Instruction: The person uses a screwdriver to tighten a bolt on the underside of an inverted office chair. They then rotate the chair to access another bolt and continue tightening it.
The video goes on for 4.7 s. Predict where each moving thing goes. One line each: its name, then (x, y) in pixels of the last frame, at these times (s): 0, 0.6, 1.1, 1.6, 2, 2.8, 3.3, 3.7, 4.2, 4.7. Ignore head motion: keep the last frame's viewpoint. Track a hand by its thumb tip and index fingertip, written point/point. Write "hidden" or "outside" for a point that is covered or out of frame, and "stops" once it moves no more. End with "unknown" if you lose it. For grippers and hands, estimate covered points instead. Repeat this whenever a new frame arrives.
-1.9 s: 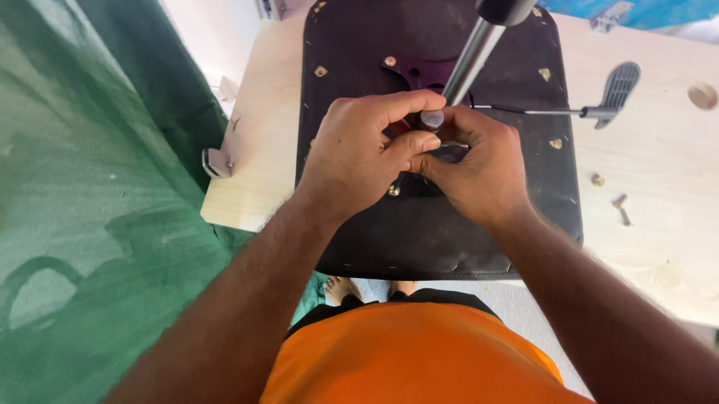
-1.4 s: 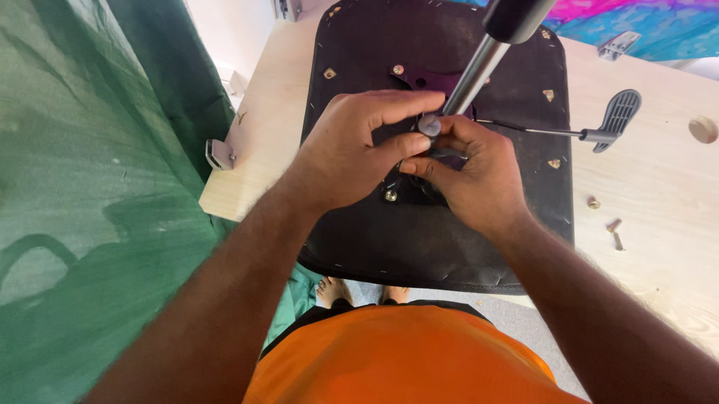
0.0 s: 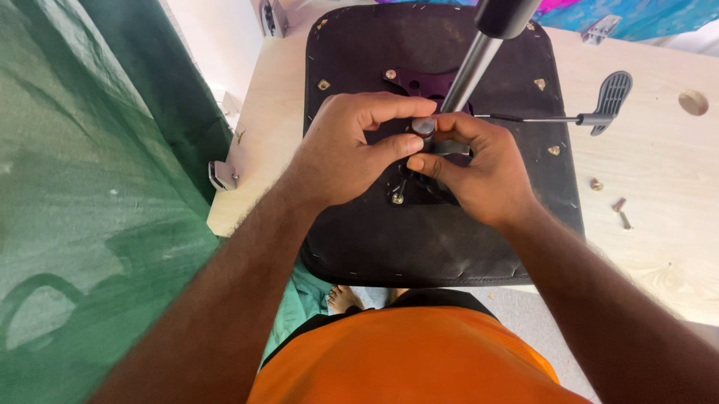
left hand: (420, 143)/(433, 106) (428, 144)/(426, 110) (424, 141)/(432, 106) (428, 145)/(429, 114) (433, 149)/(428, 116) (425, 142)/(438, 115) (428, 153)/(433, 124) (423, 145)/(437, 122) (427, 154)/(430, 126) (420, 159)/(435, 117)
right hand: (412, 166)/(419, 131) (411, 172)/(429, 134) (415, 166)/(417, 136) (410, 177)/(424, 134) (410, 167)/(426, 135) (415, 170)/(421, 128) (410, 172)/(421, 142) (411, 172)/(416, 146) (405, 174)/(416, 142) (408, 177)/(411, 151)

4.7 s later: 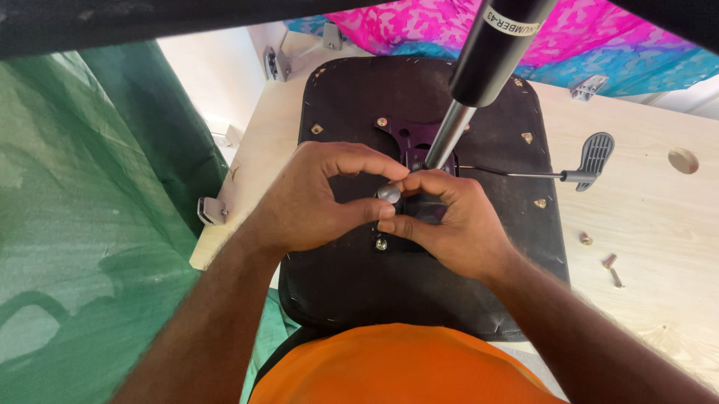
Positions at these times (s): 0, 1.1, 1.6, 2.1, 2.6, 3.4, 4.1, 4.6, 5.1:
left hand: (392, 215)/(406, 175) (395, 223)/(402, 176) (394, 217)/(398, 185) (392, 223)/(390, 174) (389, 215)/(398, 182) (394, 221)/(398, 189) (396, 219)/(398, 183) (386, 215)/(401, 177) (397, 221)/(403, 180)
right hand: (385, 228)/(389, 203) (379, 231)/(391, 198) (379, 235)/(393, 188) (384, 226)/(394, 194) (384, 235)/(394, 189) (382, 234)/(397, 198) stops

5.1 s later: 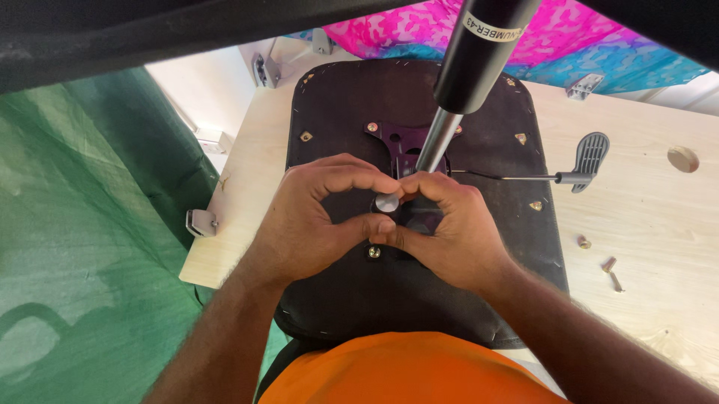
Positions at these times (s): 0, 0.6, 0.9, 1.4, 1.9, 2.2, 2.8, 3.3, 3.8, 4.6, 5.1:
left hand: (394, 232)/(398, 190) (390, 230)/(395, 194) (394, 228)/(393, 194) (392, 229)/(398, 179) (394, 227)/(396, 189) (399, 233)/(397, 174) (387, 221)/(396, 185) (394, 226)/(396, 194) (392, 226)/(398, 180) (394, 224)/(396, 194) (391, 224)/(398, 176)

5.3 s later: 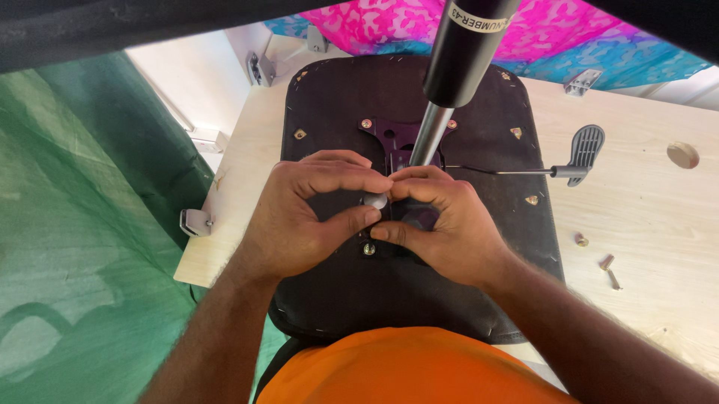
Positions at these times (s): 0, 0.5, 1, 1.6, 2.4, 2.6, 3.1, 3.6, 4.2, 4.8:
left hand: (378, 219)/(389, 186) (392, 226)/(390, 191) (380, 220)/(391, 184) (388, 219)/(387, 186) (384, 215)/(386, 184) (386, 221)/(382, 191) (393, 226)/(379, 190) (379, 220)/(387, 189) (389, 222)/(390, 189) (382, 226)/(388, 174)

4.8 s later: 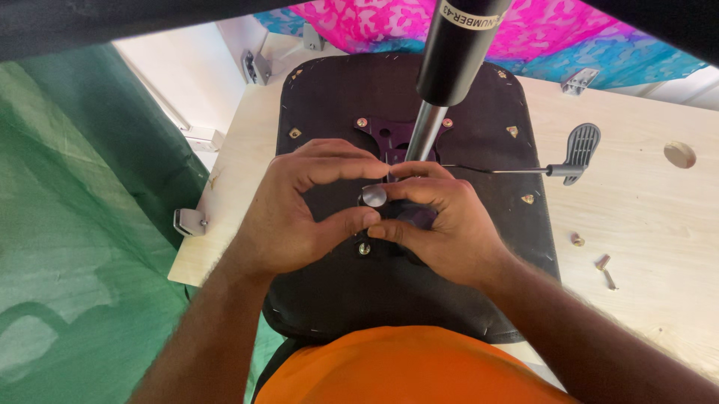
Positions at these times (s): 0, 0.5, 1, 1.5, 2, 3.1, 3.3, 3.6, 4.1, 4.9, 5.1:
left hand: (380, 226)/(386, 174) (384, 228)/(382, 190) (390, 227)/(383, 186) (383, 228)/(394, 180) (388, 229)/(382, 190) (367, 203)/(374, 170) (366, 208)/(370, 173) (367, 208)/(365, 181) (361, 183)/(379, 163) (371, 198)/(377, 172) (374, 195)/(378, 154)
right hand: (373, 236)/(375, 199) (372, 247)/(381, 196) (375, 233)/(383, 196) (374, 235)/(378, 200) (370, 244)/(387, 198) (367, 239)/(375, 189) (366, 237)/(378, 183) (368, 228)/(381, 192) (378, 214)/(375, 190) (368, 222)/(379, 189) (371, 221)/(380, 191)

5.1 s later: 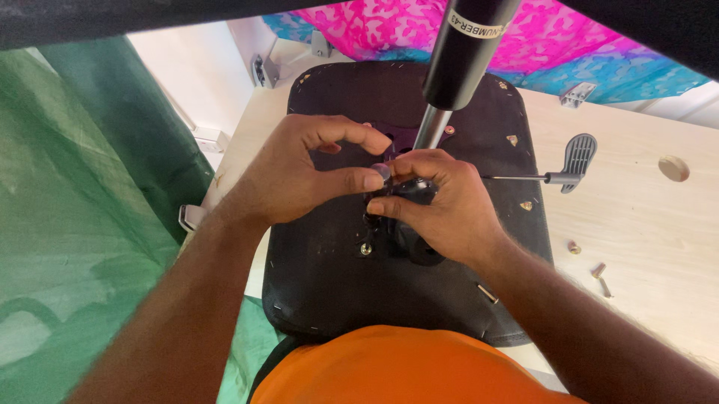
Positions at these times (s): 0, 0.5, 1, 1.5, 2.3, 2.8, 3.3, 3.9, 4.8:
left hand: (380, 183)/(386, 144) (380, 189)/(396, 160) (379, 197)/(384, 165) (388, 207)/(372, 179) (378, 203)/(375, 176) (386, 208)/(370, 174) (380, 203)/(389, 150) (384, 213)/(372, 181) (380, 207)/(381, 178)
right hand: (376, 211)/(386, 182) (377, 209)/(374, 184) (368, 222)/(381, 177) (366, 223)/(382, 184) (370, 228)/(377, 186) (367, 224)/(383, 185) (373, 220)/(372, 190) (368, 230)/(383, 181) (374, 230)/(381, 180)

